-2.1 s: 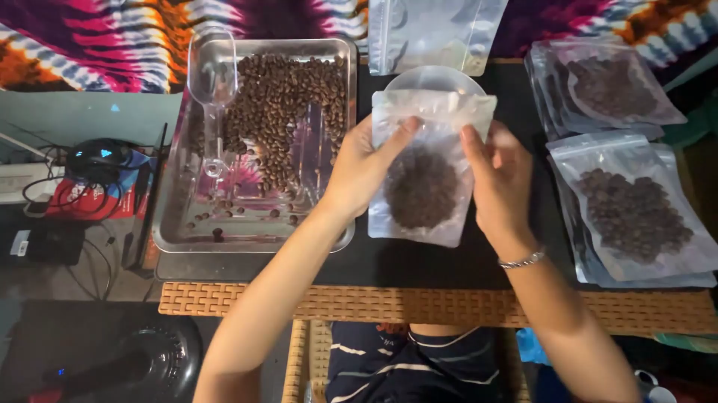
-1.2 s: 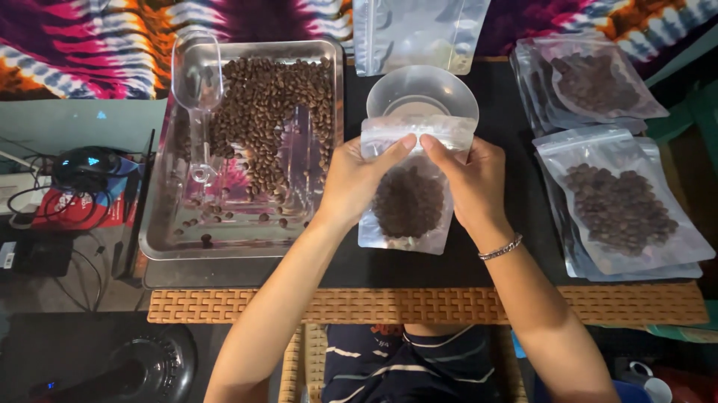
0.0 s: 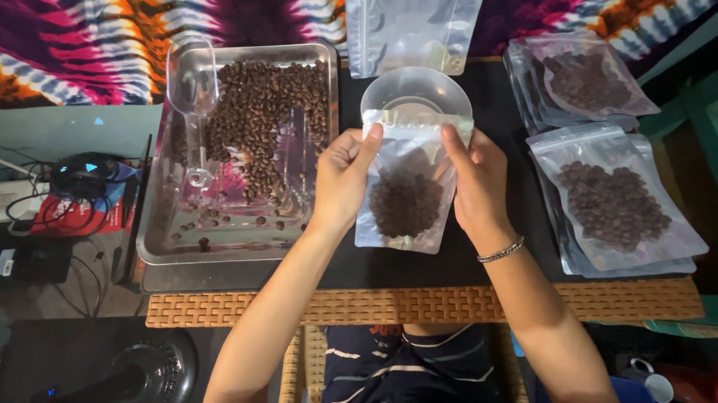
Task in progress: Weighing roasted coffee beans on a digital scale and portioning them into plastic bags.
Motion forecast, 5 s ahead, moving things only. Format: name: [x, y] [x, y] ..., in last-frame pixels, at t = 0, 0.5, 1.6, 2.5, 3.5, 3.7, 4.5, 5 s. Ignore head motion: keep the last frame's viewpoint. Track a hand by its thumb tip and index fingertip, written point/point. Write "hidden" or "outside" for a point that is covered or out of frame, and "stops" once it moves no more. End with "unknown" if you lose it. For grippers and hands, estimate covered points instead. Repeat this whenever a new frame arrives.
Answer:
clear zip pouch filled with coffee beans: [409, 181] [410, 184] [406, 183] [605, 171] [623, 195] stops
left hand: [374, 133]/[379, 145] [411, 136]/[404, 138] [386, 121]/[395, 136] [581, 165]/[572, 164] [449, 364]/[442, 359] [380, 356]/[399, 326] [403, 353]/[404, 325] [392, 363]/[402, 336]
right hand: [437, 117]/[440, 125] [425, 132]/[430, 137] [421, 132]/[425, 142] [643, 167]/[653, 142] [482, 392]/[469, 363] [428, 362]/[402, 337] [412, 351]/[415, 344] [415, 338]/[412, 337]

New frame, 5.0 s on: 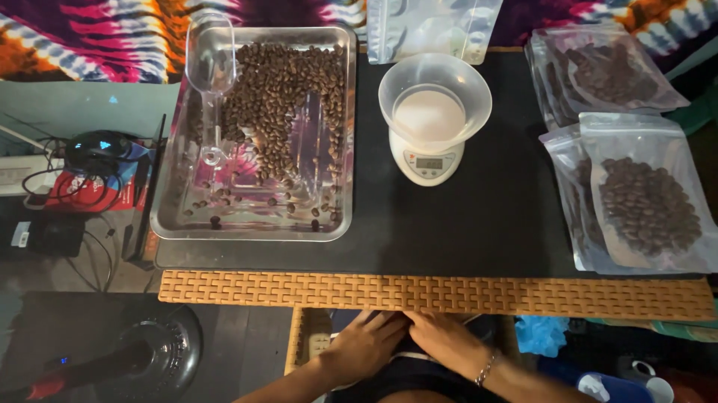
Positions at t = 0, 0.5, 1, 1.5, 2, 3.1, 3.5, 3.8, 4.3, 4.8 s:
empty silver zip pouch: [432, 25] [432, 25] [432, 25] [432, 25] [432, 25] [412, 13] outside [414, 143] [418, 224] [433, 265]
left hand: [398, 351]/[410, 325] [423, 342]/[428, 321] [418, 343]/[412, 323] [435, 337]/[442, 319] [409, 262]/[392, 267] [351, 134]/[344, 104] [347, 80]/[321, 39] [363, 88]/[378, 77] [430, 178]/[408, 184] [464, 214]/[450, 219]
right hand: [422, 328]/[418, 327] [427, 342]/[414, 329] [357, 244]/[356, 219] [309, 163]/[315, 154] [369, 94]/[394, 126] outside outside [432, 136]/[444, 116] [473, 177]/[474, 161] [463, 201]/[460, 184]

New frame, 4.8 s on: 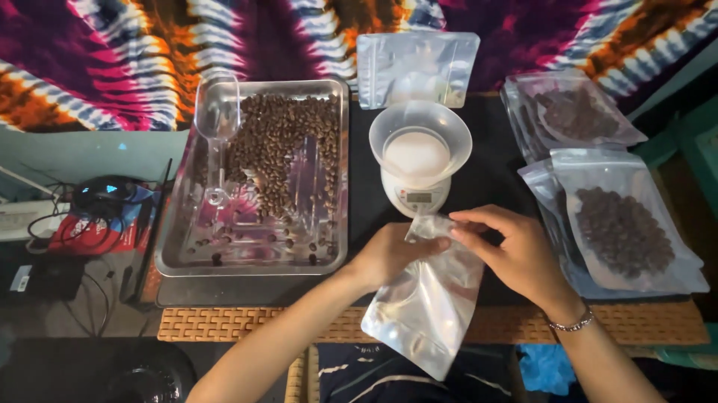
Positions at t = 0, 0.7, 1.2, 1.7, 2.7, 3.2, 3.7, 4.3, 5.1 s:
empty silver zip pouch: [429, 293] [426, 300] [426, 295] [446, 300] [427, 274] [421, 277] [421, 277] [430, 280] [423, 277]
white digital scale with clear bowl: [418, 156] [418, 156] [418, 156] [418, 156] [422, 158] [423, 154] [418, 138] stops
left hand: [455, 244]/[443, 249] [439, 256]/[419, 253] [431, 249]/[422, 237] [437, 258]/[415, 221] [400, 169]/[371, 149] [399, 133]/[383, 150] [381, 146]/[360, 156] [442, 236]/[432, 196] [450, 235]/[429, 222]
right hand: [453, 231]/[449, 216] [451, 243]/[448, 238] [443, 242]/[442, 242] [442, 242]/[444, 243] [440, 221]/[457, 198] [422, 196]/[458, 150] [444, 193]/[463, 165] [462, 222]/[457, 214] [442, 218]/[440, 210]

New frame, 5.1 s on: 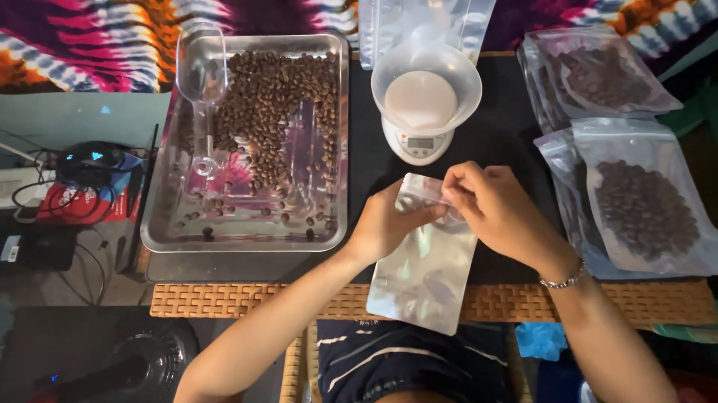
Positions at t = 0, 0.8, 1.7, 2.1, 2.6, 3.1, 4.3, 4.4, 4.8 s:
empty silver zip pouch: [425, 255] [433, 264] [462, 291] [441, 274] [442, 266] [439, 264] [444, 261] stops
left hand: [457, 212]/[433, 197] [458, 240]/[441, 191] [440, 208]/[426, 223] [439, 194]/[423, 209] [438, 198]/[430, 196] [430, 174]/[433, 183] [431, 192]/[431, 165] [413, 167]/[402, 134] [313, 83]/[266, 48]
right hand: [448, 193]/[446, 185] [453, 143]/[472, 230] [462, 161]/[475, 230] [475, 151]/[453, 205] [467, 159]/[435, 191] [447, 177]/[442, 199] [506, 144]/[481, 149] stops

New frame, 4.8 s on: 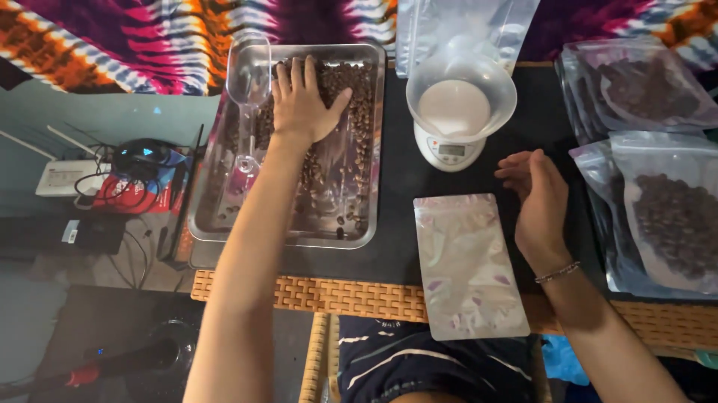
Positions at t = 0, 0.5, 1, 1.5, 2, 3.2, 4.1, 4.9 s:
handful of roasted coffee beans: hidden hidden hidden hidden hidden [328, 107] [466, 97] [461, 110]
left hand: [348, 89]/[307, 56] [376, 120]/[367, 81] [366, 146]/[361, 123] [354, 134]/[319, 110] [357, 157]/[355, 134] [343, 96]/[337, 109] [482, 80]/[472, 95] [489, 92]/[471, 83]
right hand: [536, 152]/[511, 161] [554, 150]/[504, 164] [554, 153]/[497, 166] [549, 155]/[492, 170] [546, 153]/[491, 169] [544, 155]/[492, 171] [550, 153]/[497, 173] [552, 150]/[501, 170]

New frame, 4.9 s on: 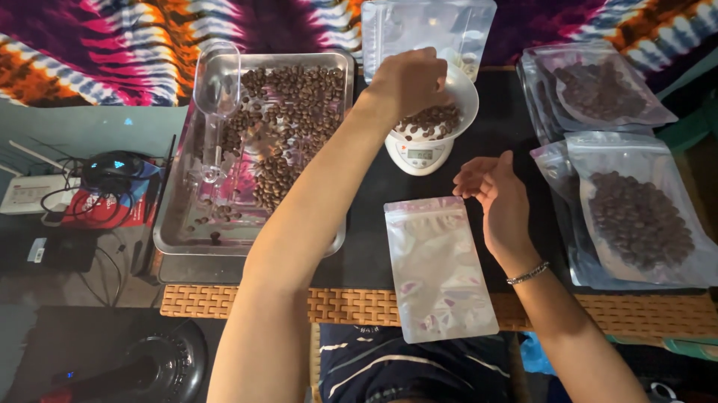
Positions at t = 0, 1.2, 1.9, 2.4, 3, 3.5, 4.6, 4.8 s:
left hand: [452, 97]/[435, 89] [433, 93]/[443, 76] [296, 79]/[300, 74] [297, 100]/[299, 94] [328, 120]/[324, 107] [335, 123]/[334, 109] [401, 211]/[399, 184] [391, 158]/[373, 138]
right hand: [509, 152]/[464, 173] [507, 150]/[467, 171] [367, 179]/[348, 147] [340, 178]/[333, 168] [342, 197]/[338, 195] [390, 168]/[392, 158] [485, 147]/[480, 142] [462, 139]/[481, 113]

